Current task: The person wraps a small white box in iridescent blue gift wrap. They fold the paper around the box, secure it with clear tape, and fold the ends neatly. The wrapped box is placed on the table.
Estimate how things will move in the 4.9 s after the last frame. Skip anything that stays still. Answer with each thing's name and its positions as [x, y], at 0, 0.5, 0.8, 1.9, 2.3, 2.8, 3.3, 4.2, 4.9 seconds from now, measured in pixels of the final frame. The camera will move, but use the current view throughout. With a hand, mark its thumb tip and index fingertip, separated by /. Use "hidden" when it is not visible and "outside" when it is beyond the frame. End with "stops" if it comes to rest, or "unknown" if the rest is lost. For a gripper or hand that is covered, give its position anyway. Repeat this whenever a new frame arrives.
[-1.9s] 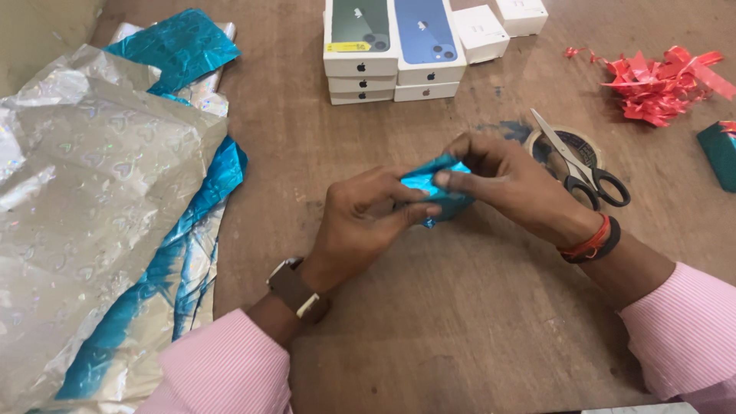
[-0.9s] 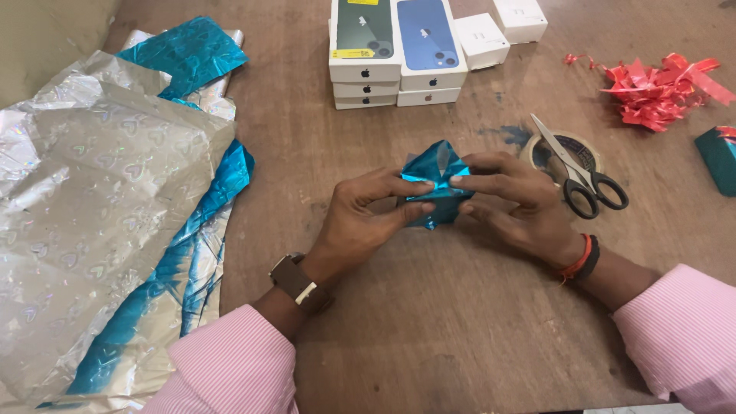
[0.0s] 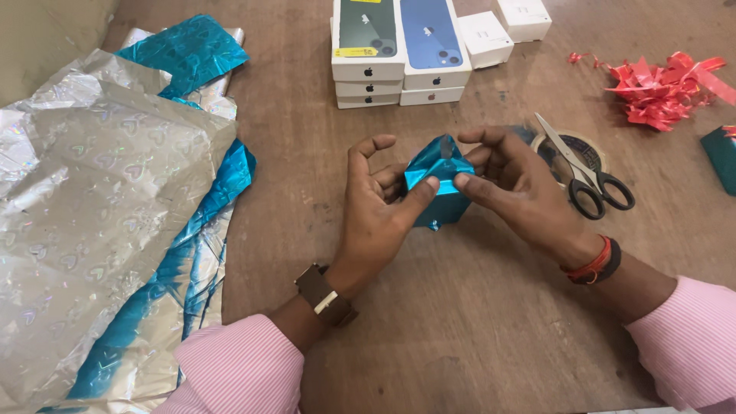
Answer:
left hand: [431, 184]/[392, 141] [394, 162]/[416, 165] [414, 173]/[422, 175] [404, 148]/[419, 154] [417, 178]/[414, 152] [436, 183]/[429, 158] [434, 177]/[434, 164] [443, 182]/[442, 170] [441, 177]/[439, 173]
right hand: [463, 183]/[459, 140] [458, 184]/[447, 154] [456, 184]/[448, 160] [455, 176]/[443, 166] [453, 178]/[443, 172] [453, 177]/[444, 168] [478, 160]/[455, 151] [435, 153]/[443, 159] [475, 172]/[468, 175]

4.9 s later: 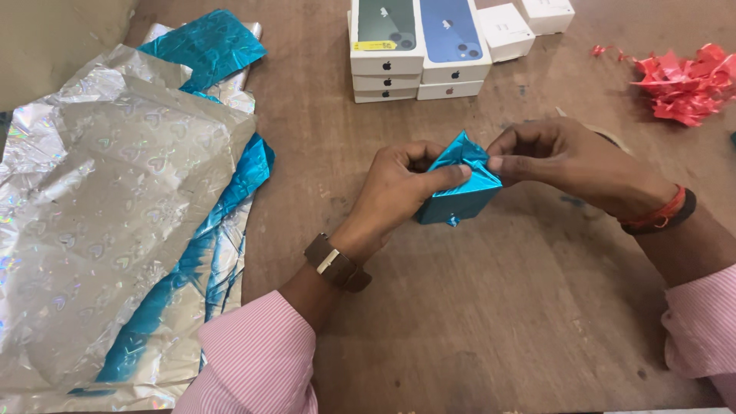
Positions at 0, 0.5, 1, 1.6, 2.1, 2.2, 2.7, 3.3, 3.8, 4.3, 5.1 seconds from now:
left hand: [464, 172]/[462, 168] [468, 171]/[467, 168] [469, 170]/[464, 170] [469, 171]/[463, 171] [470, 170]/[461, 170] [468, 169]/[463, 168] [458, 172]/[462, 161] [431, 174]/[437, 158] [431, 167]/[438, 163] [444, 164]/[442, 167] [451, 176]/[453, 163]
right hand: [498, 168]/[491, 170] [495, 158]/[491, 164] [485, 157]/[480, 159] [487, 161]/[480, 168] [492, 148]/[478, 158] [495, 164]/[480, 166] [485, 167]/[476, 166] [486, 171]/[476, 169] [485, 173]/[473, 170] [481, 174]/[470, 167] [475, 173]/[472, 171]

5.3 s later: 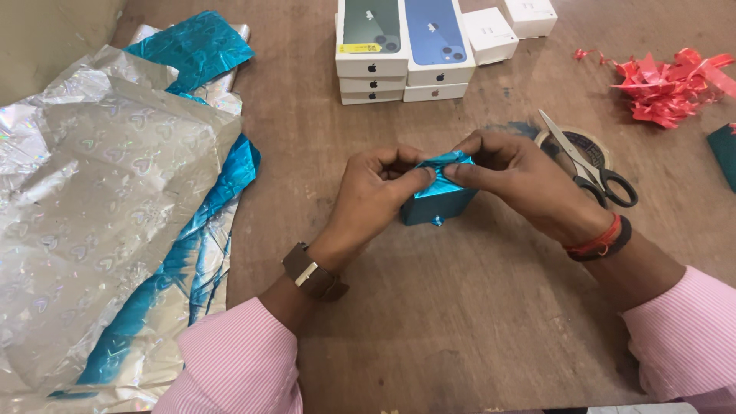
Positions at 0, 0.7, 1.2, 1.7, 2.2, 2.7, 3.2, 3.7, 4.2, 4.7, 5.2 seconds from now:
left hand: [427, 174]/[430, 165] [436, 211]/[435, 175] [420, 199]/[434, 187] [421, 193]/[437, 183] [435, 197]/[405, 160] [431, 196]/[419, 161] [426, 173]/[421, 164] [423, 167]/[397, 140] [426, 169]/[427, 164] [426, 173]/[436, 159] [420, 194]/[433, 192]
right hand: [454, 174]/[448, 165] [453, 190]/[448, 175] [454, 197]/[458, 183] [459, 197]/[479, 162] [456, 195]/[478, 158] [456, 195]/[470, 160] [462, 192]/[462, 161] [458, 162]/[465, 127] [455, 163]/[462, 132] [458, 174]/[449, 159] [459, 201]/[453, 154]

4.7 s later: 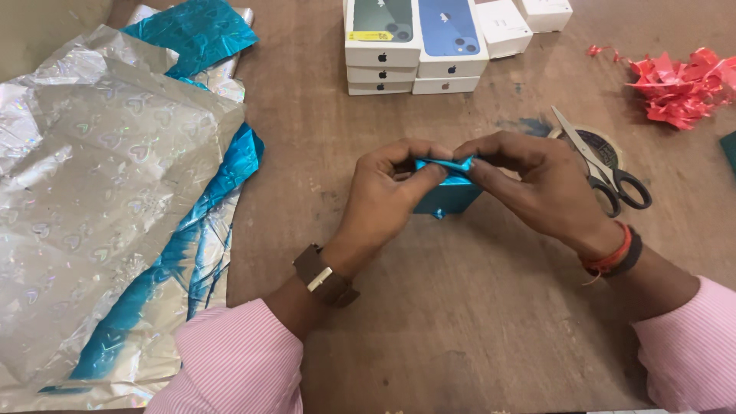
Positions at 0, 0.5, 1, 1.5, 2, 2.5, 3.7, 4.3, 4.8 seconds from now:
small box wrapped in shiny blue paper: [446, 187] [459, 186] [463, 179] [464, 185] [449, 182] [454, 180] [455, 179] [462, 182] [450, 180]
left hand: [439, 169]/[450, 155] [433, 191]/[447, 189] [437, 191]/[449, 186] [443, 188]/[470, 156] [459, 187]/[441, 135] [457, 188]/[459, 164] [429, 186]/[464, 162] [444, 187]/[463, 160] [463, 186]/[441, 151]
right hand: [473, 171]/[463, 155] [473, 199]/[468, 150] [488, 171]/[495, 138] [486, 157]/[471, 157] [484, 158]/[469, 157] [484, 154]/[475, 158] [484, 175]/[467, 152] [485, 179]/[478, 144] [478, 165]/[464, 157]

